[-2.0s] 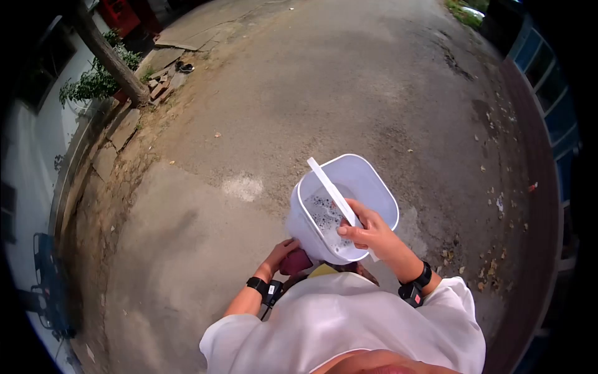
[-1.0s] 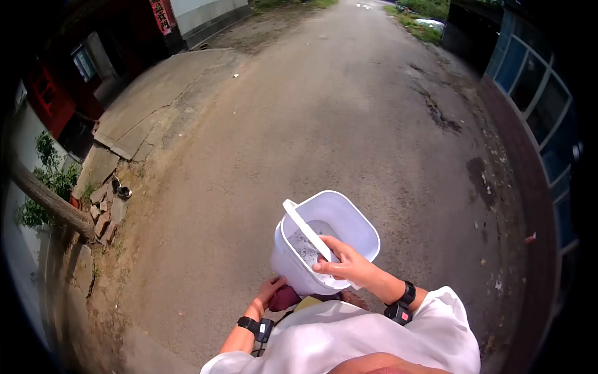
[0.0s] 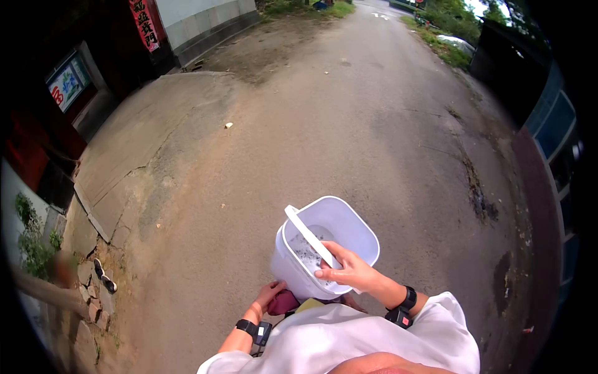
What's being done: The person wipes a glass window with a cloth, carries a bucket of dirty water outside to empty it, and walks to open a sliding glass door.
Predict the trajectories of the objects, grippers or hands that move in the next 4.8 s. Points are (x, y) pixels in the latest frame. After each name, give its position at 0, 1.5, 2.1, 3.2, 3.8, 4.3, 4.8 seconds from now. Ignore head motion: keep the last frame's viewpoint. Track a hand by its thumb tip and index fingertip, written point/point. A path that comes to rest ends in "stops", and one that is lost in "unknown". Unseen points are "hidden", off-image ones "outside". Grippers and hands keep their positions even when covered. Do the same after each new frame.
white plastic bucket: (323, 248) (261, 60) (234, 70) (222, 33) (184, 58) (152, 62) (135, 64)
pink cloth: (282, 303) (269, 86) (253, 76) (226, 35) (196, 60) (168, 67) (134, 85)
left hand: (283, 285)/(286, 286) (260, 83)/(263, 87) (245, 77)/(248, 80) (223, 34)/(222, 35) (189, 62)/(190, 63) (163, 69)/(163, 71) (130, 87)/(129, 90)
right hand: (317, 280)/(314, 254) (261, 44)/(258, 46) (234, 56)/(233, 61) (224, 33)/(224, 35) (184, 52)/(183, 55) (151, 50)/(150, 53) (135, 62)/(136, 63)

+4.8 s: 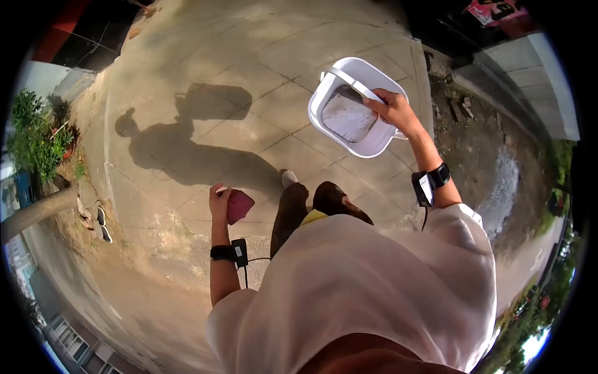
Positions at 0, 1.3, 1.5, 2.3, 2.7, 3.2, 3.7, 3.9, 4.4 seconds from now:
white plastic bucket: (357, 108) outside outside outside hidden hidden hidden hidden hidden
pink cloth: (239, 206) outside outside outside hidden hidden hidden hidden hidden
left hand: (229, 187)/(223, 182) outside outside outside unknown

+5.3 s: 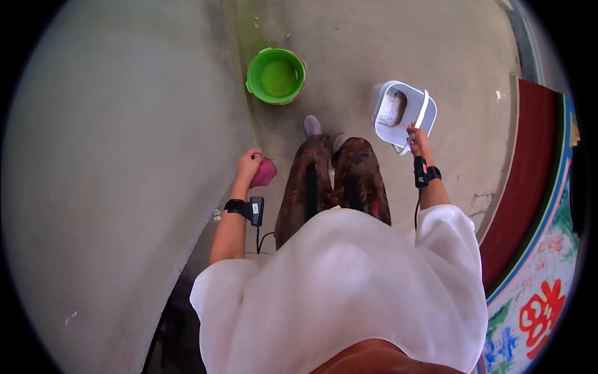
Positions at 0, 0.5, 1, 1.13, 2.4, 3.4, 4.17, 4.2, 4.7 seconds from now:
white plastic bucket: (403, 114) (343, 43) (319, 39) stops
pink cloth: (263, 173) (285, 184) (295, 171) (295, 175) (274, 146) (312, 100) (320, 93) (320, 93) (309, 111)
green bucket with pink handle: (276, 76) (276, 76) (276, 76) (280, 79) (295, 102) (304, 77) (306, 80) (306, 80) (306, 85)
left hand: (262, 157)/(262, 152) (274, 180)/(275, 171) (284, 162)/(284, 161) (285, 166)/(285, 166) (259, 132)/(266, 131) (297, 87)/(296, 93) (298, 82)/(301, 91) (299, 82)/(302, 91) (286, 103)/(295, 101)
right hand: (411, 124)/(412, 119) (355, 44)/(357, 43) (304, 57)/(306, 47) (296, 65)/(305, 57) (267, 83)/(275, 89) (288, 63)/(283, 64) (288, 61)/(281, 66) (288, 61)/(281, 66) (289, 82)/(289, 81)

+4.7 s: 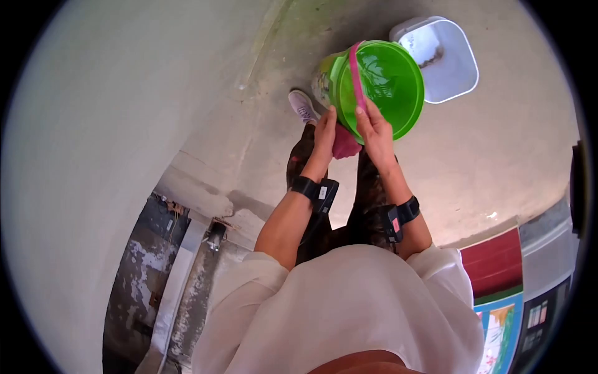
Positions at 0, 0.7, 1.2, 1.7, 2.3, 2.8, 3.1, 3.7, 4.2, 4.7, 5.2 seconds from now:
white plastic bucket: (439, 59) (439, 59) (439, 59) (439, 59) (433, 65) (432, 101) (363, 254) (270, 297) (218, 286) (157, 249) (123, 223)
pink cloth: (345, 143) (301, 137) (245, 184) (249, 237) (256, 248) (289, 254) (303, 241) (296, 276) (269, 273) (203, 240) (157, 221)
green bucket with pink handle: (372, 91) (326, 62) (326, 63) (326, 63) (326, 63) (326, 63) (326, 63) (326, 63) (326, 63) hidden hidden
left hand: (330, 108)/(342, 110) (289, 125)/(288, 121) (237, 178)/(237, 172) (240, 230)/(240, 225) (248, 244)/(248, 240) (281, 251)/(283, 245) (294, 237)/(298, 233) (279, 278)/(283, 263) (255, 273)/(255, 263) (193, 240)/(194, 231) (150, 220)/(154, 212)
right hand: (357, 110)/(359, 98) (307, 76)/(310, 77) (413, 65)/(418, 49) (477, 86)/(474, 93) (442, 105)/(432, 98) (473, 87)/(465, 85) (404, 248)/(402, 223) (261, 345)/(255, 335) (220, 330)/(214, 322) (166, 291)/(161, 287) (122, 247)/(121, 246)

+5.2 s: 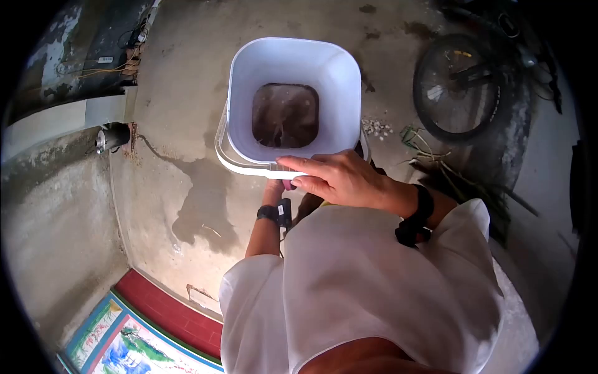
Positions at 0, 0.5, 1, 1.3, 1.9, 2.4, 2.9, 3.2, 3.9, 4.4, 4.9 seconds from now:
white plastic bucket: (293, 105) outside hidden hidden hidden hidden hidden hidden hidden hidden hidden
pink cloth: (288, 185) outside outside hidden hidden hidden hidden hidden hidden hidden hidden
left hand: (276, 160)/(285, 159) outside unknown

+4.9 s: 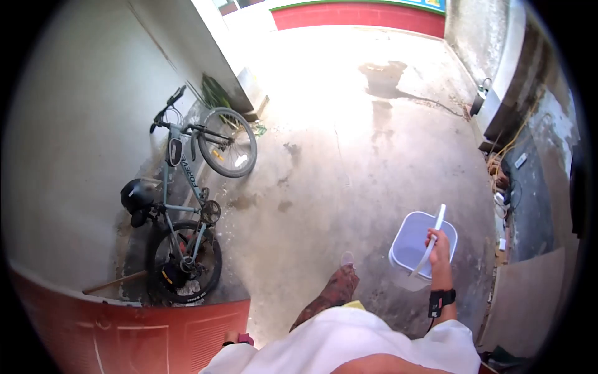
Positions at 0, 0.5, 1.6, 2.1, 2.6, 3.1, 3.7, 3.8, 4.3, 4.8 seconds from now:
white plastic bucket: (421, 249) (412, 115) (330, 36) (295, 24) (265, 22) (233, 22) (214, 25) (212, 24) (205, 27) (206, 24)
pink cloth: (245, 339) (292, 152) (278, 54) (265, 58) (240, 39) (224, 36) (215, 26) (213, 24) (206, 27) (206, 24)
left hand: (244, 322)/(246, 322) (292, 140)/(289, 140) (278, 52)/(275, 54) (263, 57)/(262, 60) (240, 38)/(239, 40) (224, 35)/(224, 37) (214, 25)/(214, 26) (212, 24)/(212, 25) (204, 26)/(205, 27) (205, 24)/(205, 24)
right hand: (433, 231)/(434, 229) (424, 104)/(423, 107) (335, 28)/(335, 30) (300, 18)/(300, 19) (267, 18)/(267, 20) (235, 19)/(235, 21) (214, 24)/(214, 25) (212, 24)/(211, 25) (212, 20)/(212, 21) (210, 13)/(211, 12)

